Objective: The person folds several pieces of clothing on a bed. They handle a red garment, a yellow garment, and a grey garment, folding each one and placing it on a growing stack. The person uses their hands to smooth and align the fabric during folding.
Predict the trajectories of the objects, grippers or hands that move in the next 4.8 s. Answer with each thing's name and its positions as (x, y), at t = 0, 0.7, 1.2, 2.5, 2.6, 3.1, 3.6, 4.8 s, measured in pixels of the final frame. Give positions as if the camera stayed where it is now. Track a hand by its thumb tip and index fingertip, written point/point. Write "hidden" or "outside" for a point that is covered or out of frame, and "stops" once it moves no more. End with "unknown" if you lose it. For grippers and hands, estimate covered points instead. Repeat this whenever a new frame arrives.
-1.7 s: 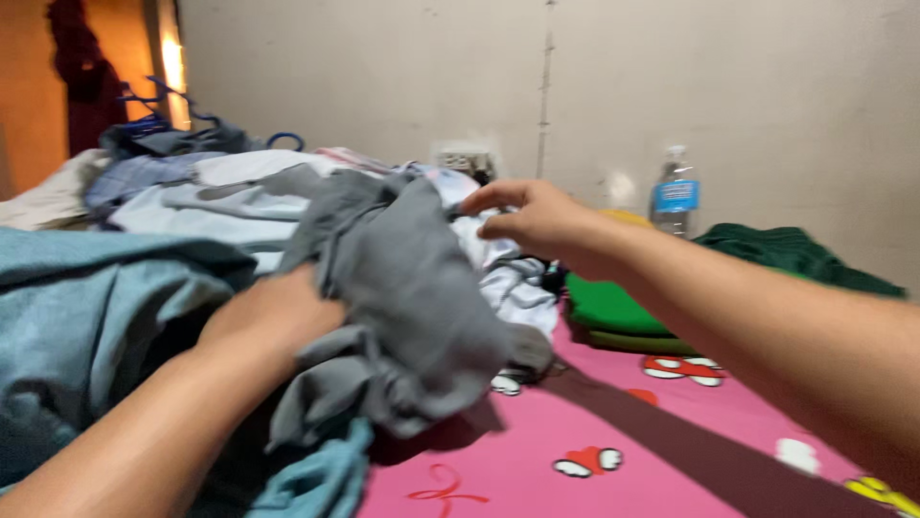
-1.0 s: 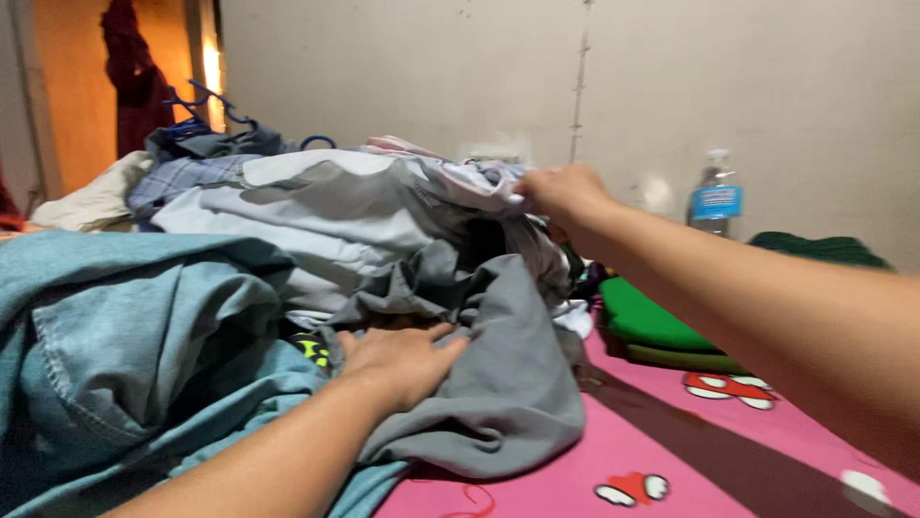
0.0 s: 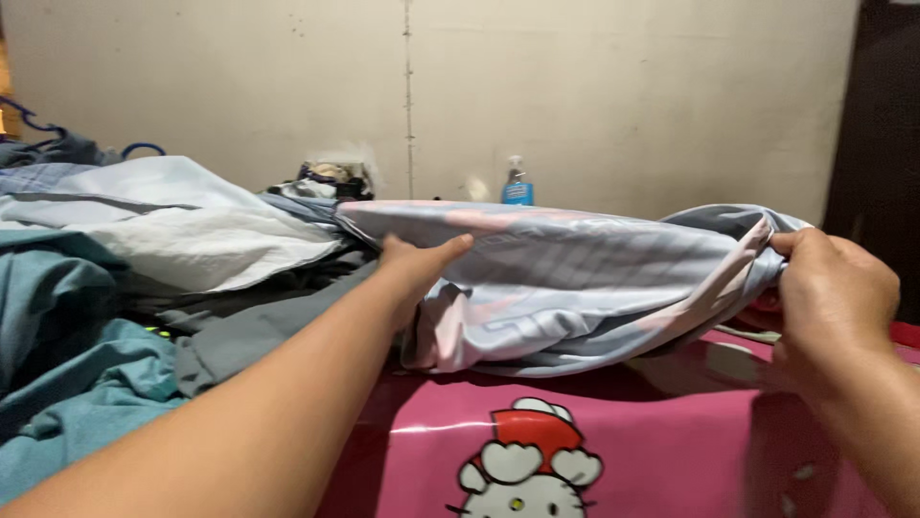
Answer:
dark grey garment: (252, 334) (255, 339) (160, 383) stops
pale grey jersey with black collar: (568, 288) (545, 343) (488, 383) (557, 318) (552, 314) (545, 349) (567, 413) (539, 449)
left hand: (457, 242)/(406, 246) (383, 294)/(345, 279) (489, 399)/(487, 400) (489, 222)/(502, 232) (439, 224)/(458, 229) (502, 183)/(514, 206) (552, 252)/(529, 231) (523, 240)/(499, 214)
right hand: (788, 246)/(772, 247) (656, 333)/(658, 305) (572, 276)/(561, 294) (622, 265)/(600, 235) (664, 271)/(643, 257) (574, 266)/(571, 265) (589, 200)/(579, 198) (561, 224)/(540, 230)

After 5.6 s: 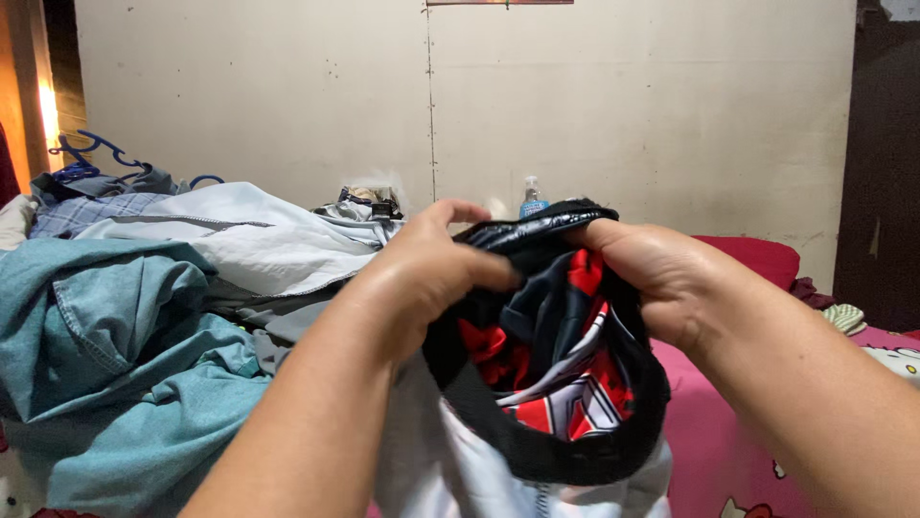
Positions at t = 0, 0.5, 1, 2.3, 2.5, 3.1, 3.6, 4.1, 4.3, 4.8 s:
pale grey jersey with black collar: (532, 403) (532, 392) (515, 386) (518, 384) (511, 385) (516, 387) (510, 382) (507, 390) (510, 384) (508, 399)
left hand: (495, 275)/(483, 232) (486, 216)/(490, 224) (456, 292)/(442, 280) (500, 264)/(482, 238) (471, 248)/(473, 255) (487, 275)/(459, 235) (495, 216)/(496, 215) (474, 253)/(480, 256) (481, 224)/(483, 226) (476, 273)/(489, 282)
right hand: (551, 229)/(535, 247) (562, 294)/(547, 288) (533, 285)/(528, 292) (542, 247)/(530, 254) (534, 233)/(525, 244) (538, 245)/(530, 248) (539, 280)/(528, 269) (524, 255)/(513, 258) (534, 271)/(524, 267) (527, 229)/(514, 241)

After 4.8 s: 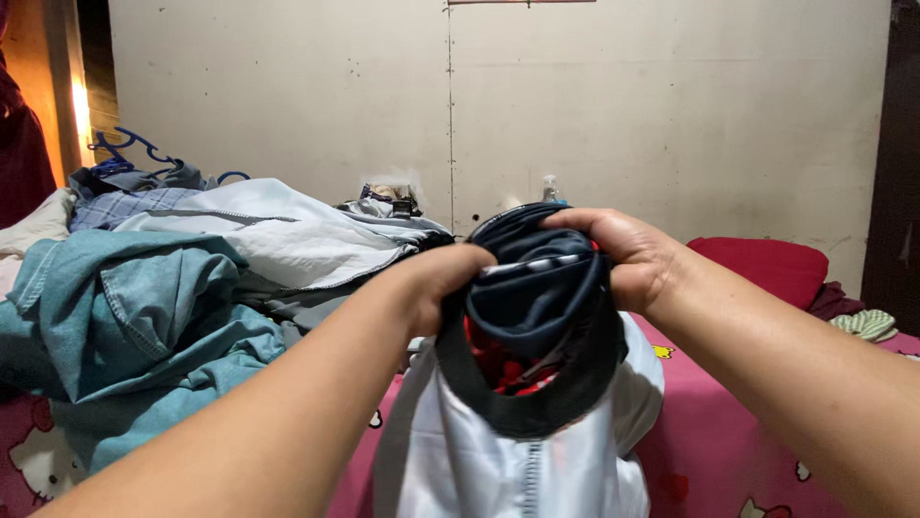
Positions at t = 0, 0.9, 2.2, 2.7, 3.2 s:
pale grey jersey with black collar: (525, 396) (557, 382) (469, 380) (525, 350) (516, 354)
left hand: (495, 271)/(507, 279) (529, 221)/(538, 227) (369, 245)/(378, 252) (463, 244)/(456, 243) (428, 205)/(427, 209)
right hand: (546, 228)/(534, 239) (555, 205)/(557, 209) (752, 225)/(756, 227) (589, 193)/(576, 190) (635, 230)/(618, 204)

